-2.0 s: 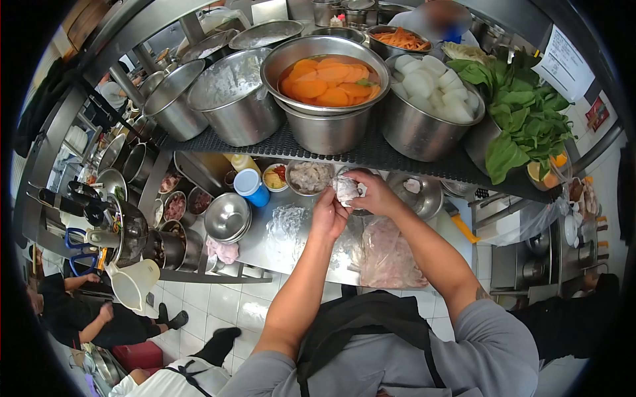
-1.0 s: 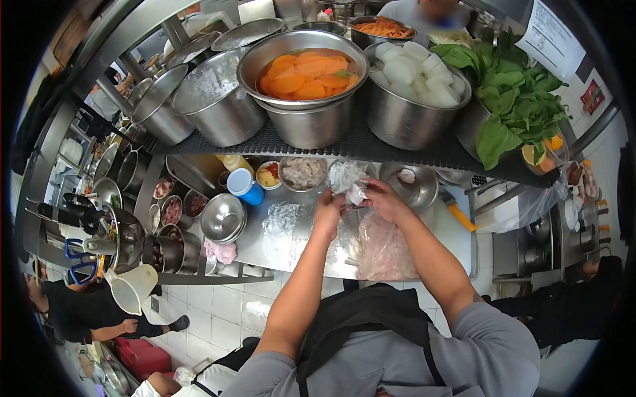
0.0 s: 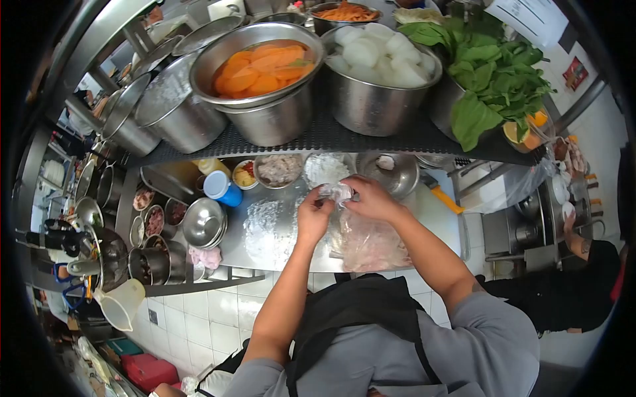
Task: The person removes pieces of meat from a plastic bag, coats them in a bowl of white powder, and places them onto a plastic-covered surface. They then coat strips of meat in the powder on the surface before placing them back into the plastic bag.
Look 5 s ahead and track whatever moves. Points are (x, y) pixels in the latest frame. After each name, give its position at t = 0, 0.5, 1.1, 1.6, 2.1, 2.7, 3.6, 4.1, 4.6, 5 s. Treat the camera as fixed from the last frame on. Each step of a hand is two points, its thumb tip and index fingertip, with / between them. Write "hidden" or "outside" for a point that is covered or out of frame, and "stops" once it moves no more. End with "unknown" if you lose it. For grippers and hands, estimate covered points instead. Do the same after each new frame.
powder-coated meat ball: (338, 193) (397, 172) (393, 174) (394, 169) (397, 174) stops
clear plastic bag of meat: (373, 241) (373, 241) (373, 241) (373, 241) (373, 241) (363, 246) (352, 246) (357, 241) (365, 244) (379, 255)
left hand: (330, 201)/(325, 189) (306, 220)/(305, 211) (307, 224)/(305, 216) (303, 227)/(302, 220) (299, 223)/(298, 217) (325, 236)/(320, 225) (337, 259)/(334, 249) (326, 223)/(318, 207) (358, 212)/(357, 205) (398, 218)/(399, 215)
right hand: (348, 204)/(343, 181) (398, 177)/(402, 169) (395, 181)/(400, 173) (395, 176)/(401, 171) (399, 164)/(406, 162) (361, 239)/(354, 233) (358, 238)/(361, 235) (365, 241)/(367, 238) (397, 235)/(396, 229) (399, 231)/(406, 221)

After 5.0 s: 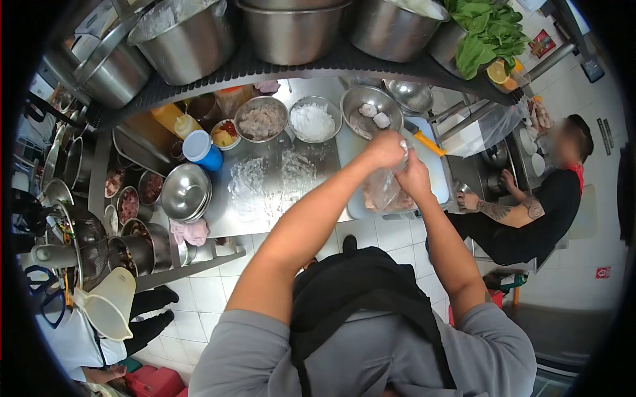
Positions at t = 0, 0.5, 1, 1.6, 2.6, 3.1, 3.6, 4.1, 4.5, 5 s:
clear plastic bag of meat: (388, 189) (391, 182) (403, 179) (394, 181) (391, 187) (390, 186) (385, 187) (386, 189) (387, 191) (395, 188)
left hand: (400, 152)/(398, 150) (341, 169)/(338, 161) (400, 185)/(380, 158) (373, 167)/(367, 165) (388, 186)/(378, 179) (382, 176)/(373, 177) (372, 173)/(367, 175) (373, 179)/(368, 172) (372, 182)/(370, 172) (388, 180)/(386, 167)
right hand: (399, 167)/(404, 157) (425, 158)/(424, 152) (423, 147)/(424, 146) (417, 167)/(419, 157) (402, 186)/(399, 179) (410, 185)/(406, 182) (398, 178)/(393, 177) (387, 182)/(384, 178) (385, 179)/(384, 177) (391, 174)/(389, 176)

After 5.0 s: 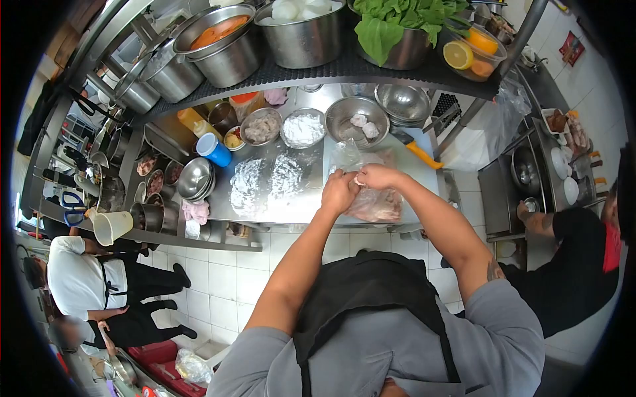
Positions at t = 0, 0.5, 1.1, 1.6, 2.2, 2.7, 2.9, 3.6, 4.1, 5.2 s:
clear plastic bag of meat: (374, 198) (354, 202) (354, 202) (354, 202) (354, 202) (354, 202) (354, 202) (354, 202) (354, 202) (368, 197)
pink meat strip: (358, 181) (345, 146) (305, 176) (269, 186) (267, 192) (269, 186) (267, 187) (267, 195) (266, 201) (266, 186)
left hand: (355, 186)/(355, 173) (345, 148)/(347, 147) (290, 193)/(284, 171) (271, 194)/(270, 194) (264, 203)/(262, 204) (265, 201)/(261, 203) (259, 209)/(257, 208) (268, 216)/(269, 204) (265, 227)/(264, 219) (339, 191)/(341, 187)
right hand: (358, 179)/(361, 183) (356, 158)/(349, 152) (310, 177)/(304, 175) (275, 187)/(269, 184) (275, 178)/(272, 176) (269, 163)/(268, 163) (268, 159)/(268, 157) (277, 184)/(270, 178) (278, 190)/(271, 185) (360, 181)/(359, 180)

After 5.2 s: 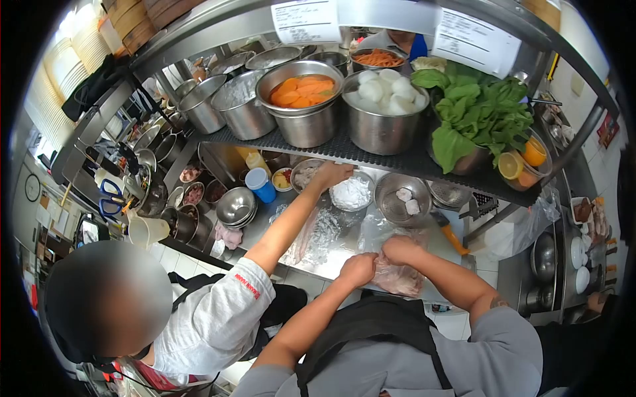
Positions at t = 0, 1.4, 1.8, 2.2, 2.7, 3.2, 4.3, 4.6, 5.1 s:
left hand: (373, 262)/(375, 258) (349, 295)/(348, 286) (336, 297)/(335, 291) (373, 267)/(370, 256) (367, 237)/(368, 233) (365, 246)/(368, 237) (376, 245)/(375, 240) (384, 254)/(382, 245) (385, 254)/(382, 252)
right hand: (393, 256)/(392, 254) (391, 257)/(391, 255) (399, 249)/(399, 246) (397, 235)/(399, 239) (386, 246)/(385, 241) (382, 256)/(380, 246) (395, 257)/(395, 255) (398, 256)/(400, 254) (396, 248)/(398, 248)

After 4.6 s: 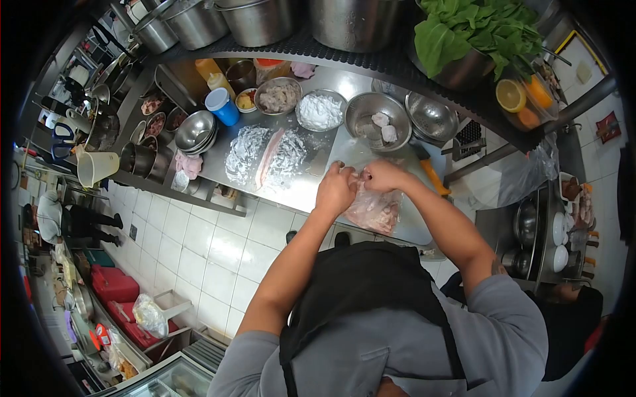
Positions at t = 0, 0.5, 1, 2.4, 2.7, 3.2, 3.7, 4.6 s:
clear plastic bag of meat: (373, 206) (371, 205) (365, 202) (371, 204) (374, 204) (372, 200) (375, 201) (357, 202)
pink meat strip: hidden hidden hidden (364, 171) (364, 164) (370, 147) (361, 135) (299, 136)
left hand: (352, 181)/(351, 170) (354, 182)/(351, 179) (353, 169)/(353, 169) (359, 178)/(352, 168) (366, 178)/(359, 172) (347, 187)/(344, 181) (357, 177)/(341, 158) (294, 142)/(298, 148)
right hand: (369, 185)/(371, 183) (368, 175)/(370, 176) (370, 180)/(364, 176) (371, 170)/(372, 170) (368, 163)/(369, 165) (379, 128)/(374, 128) (375, 117)/(362, 120) (316, 109)/(313, 109)

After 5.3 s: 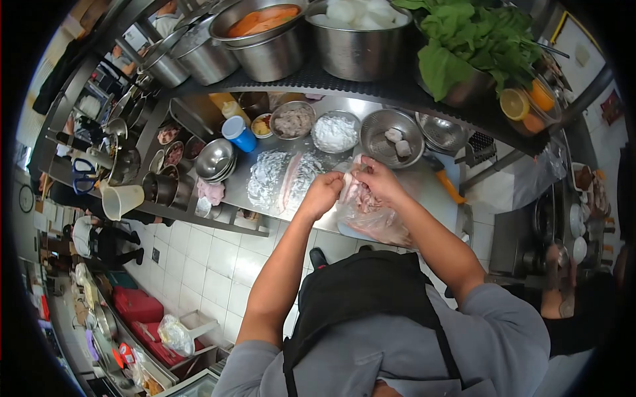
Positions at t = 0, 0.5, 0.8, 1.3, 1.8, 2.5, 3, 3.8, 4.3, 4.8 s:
pink meat strip: (350, 177) (366, 190) (365, 191) (317, 170) (291, 169) (289, 176) (287, 180) (287, 170) (287, 175) (287, 179)
left hand: (343, 182)/(350, 183) (360, 197)/(359, 195) (357, 197)/(358, 195) (314, 167)/(316, 167) (280, 175)/(282, 174) (281, 190)/(281, 191) (273, 209)/(272, 211) (278, 209)/(281, 197) (277, 206)/(281, 192) (269, 211)/(274, 197)
right hand: (353, 174)/(356, 163) (372, 194)/(376, 193) (373, 199)/(374, 194) (381, 202)/(378, 196) (303, 167)/(303, 172) (299, 162)/(299, 160) (294, 156)/(295, 151) (295, 184)/(288, 175) (296, 171)/(289, 161) (303, 185)/(294, 175)

